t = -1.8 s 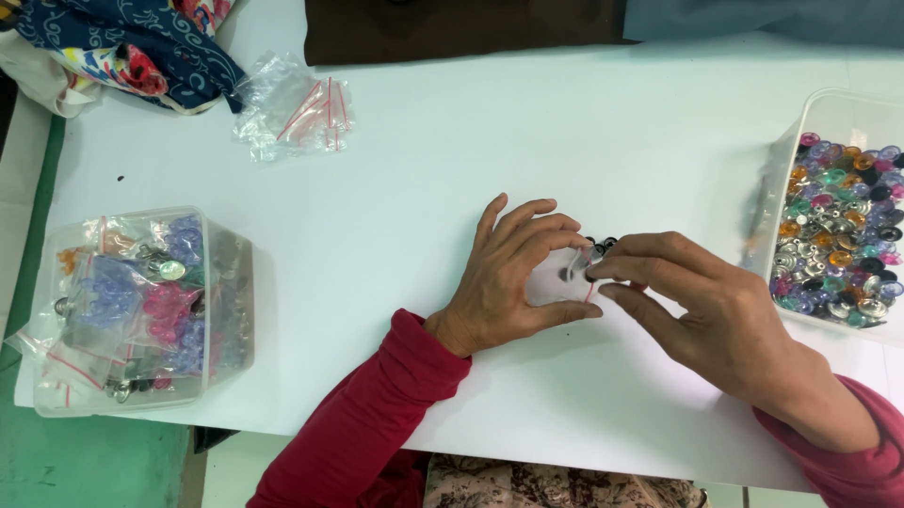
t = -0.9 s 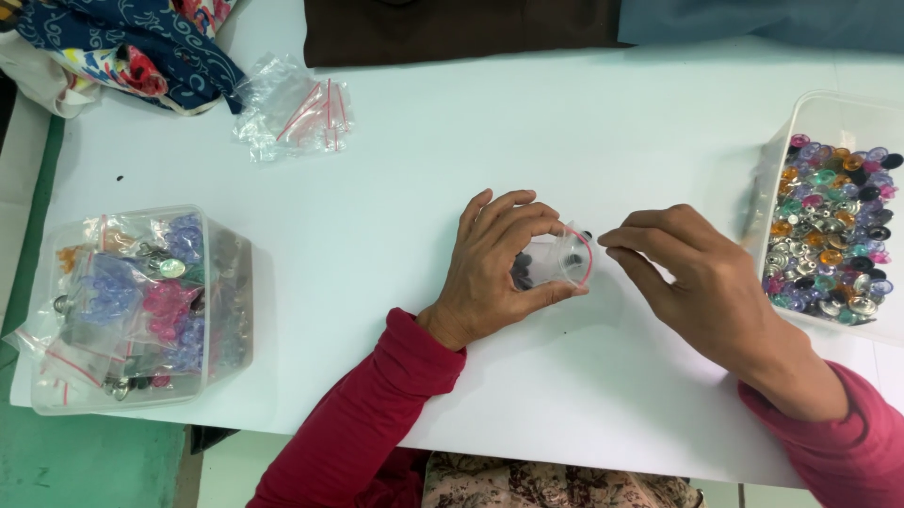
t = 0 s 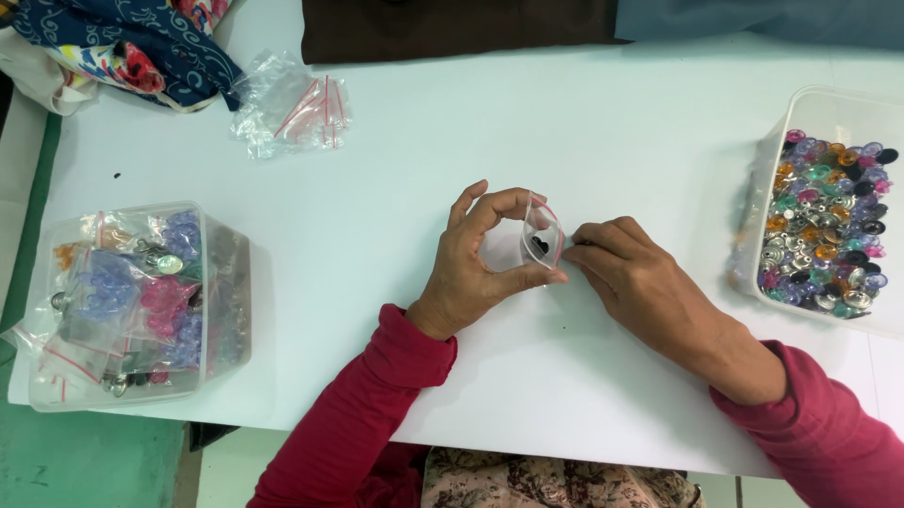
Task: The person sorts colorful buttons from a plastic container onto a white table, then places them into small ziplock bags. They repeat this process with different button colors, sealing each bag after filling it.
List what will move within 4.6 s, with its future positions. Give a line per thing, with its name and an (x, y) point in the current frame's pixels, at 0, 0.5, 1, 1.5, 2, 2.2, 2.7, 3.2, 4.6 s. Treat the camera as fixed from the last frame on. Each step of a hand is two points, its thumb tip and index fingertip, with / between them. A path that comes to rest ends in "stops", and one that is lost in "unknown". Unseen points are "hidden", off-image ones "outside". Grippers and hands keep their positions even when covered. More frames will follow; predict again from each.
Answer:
small clear ziplock bag with red seal: (541, 237) (562, 266) (514, 217) (559, 262) (562, 281) (561, 280) (582, 239) (593, 226) (600, 236)
small black button: (571, 243) (607, 267) (594, 282) hidden hidden hidden hidden hidden hidden
left hand: (567, 282)/(540, 204) (595, 301)/(575, 238) (544, 251)/(506, 198) (587, 298)/(560, 237) (580, 308)/(603, 262) (576, 297)/(601, 271) (570, 271)/(565, 213) (571, 282)/(559, 254) (578, 291)/(561, 257)
right hand: (579, 261)/(568, 257) (603, 280)/(598, 252) (581, 300)/(570, 272) (633, 252)/(626, 255) (614, 281)/(590, 228) (595, 295)/(586, 236) (595, 254)/(594, 238) (582, 267)/(583, 259) (591, 268)/(589, 258)

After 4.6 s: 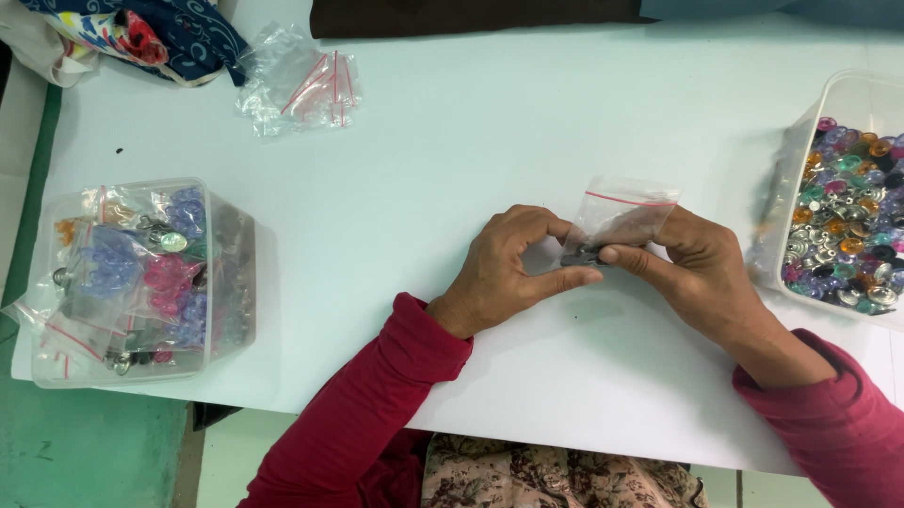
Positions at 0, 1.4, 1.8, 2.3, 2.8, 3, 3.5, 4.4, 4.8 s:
small clear ziplock bag with red seal: (619, 224) (592, 212) (601, 223) (592, 233) (595, 228) (601, 239) (605, 248) (610, 253) (600, 263)
left hand: (594, 280)/(577, 245) (565, 240)/(572, 229) (578, 258)/(571, 235) (579, 251)/(566, 252) (580, 252)/(579, 239) (584, 258)/(570, 258) (582, 261)/(576, 258) (588, 261)/(581, 258) (597, 279)/(592, 249)
right hand: (607, 258)/(605, 247) (613, 245)/(607, 227) (612, 254)/(621, 243) (612, 251)/(614, 246) (627, 240)/(625, 233) (609, 259)/(603, 238) (594, 274)/(584, 257) (622, 268)/(616, 225) (615, 270)/(617, 254)

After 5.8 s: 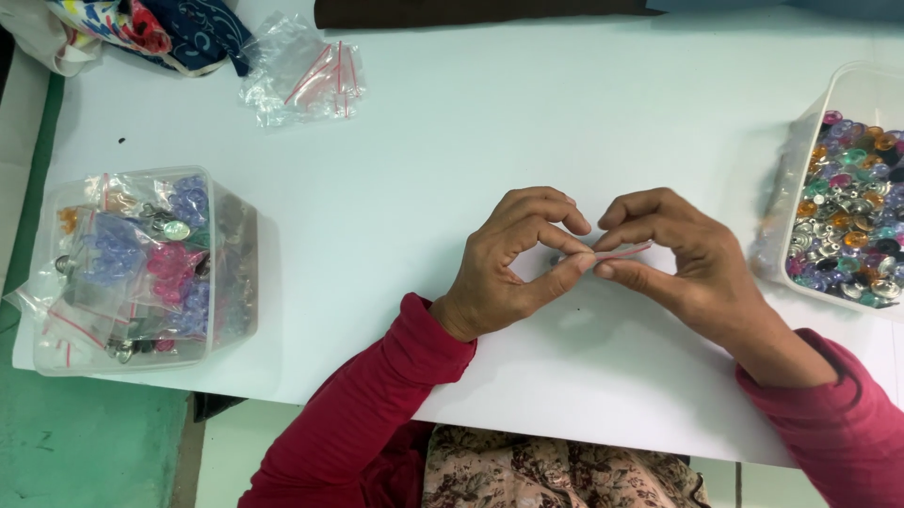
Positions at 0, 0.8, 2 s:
small clear ziplock bag with red seal: (600, 255) (581, 245) (220, 185)
left hand: (588, 259)/(581, 258) (561, 230)/(553, 229) (145, 308)/(15, 296)
right hand: (603, 272)/(598, 250) (586, 272)/(577, 261) (238, 215)/(221, 195)

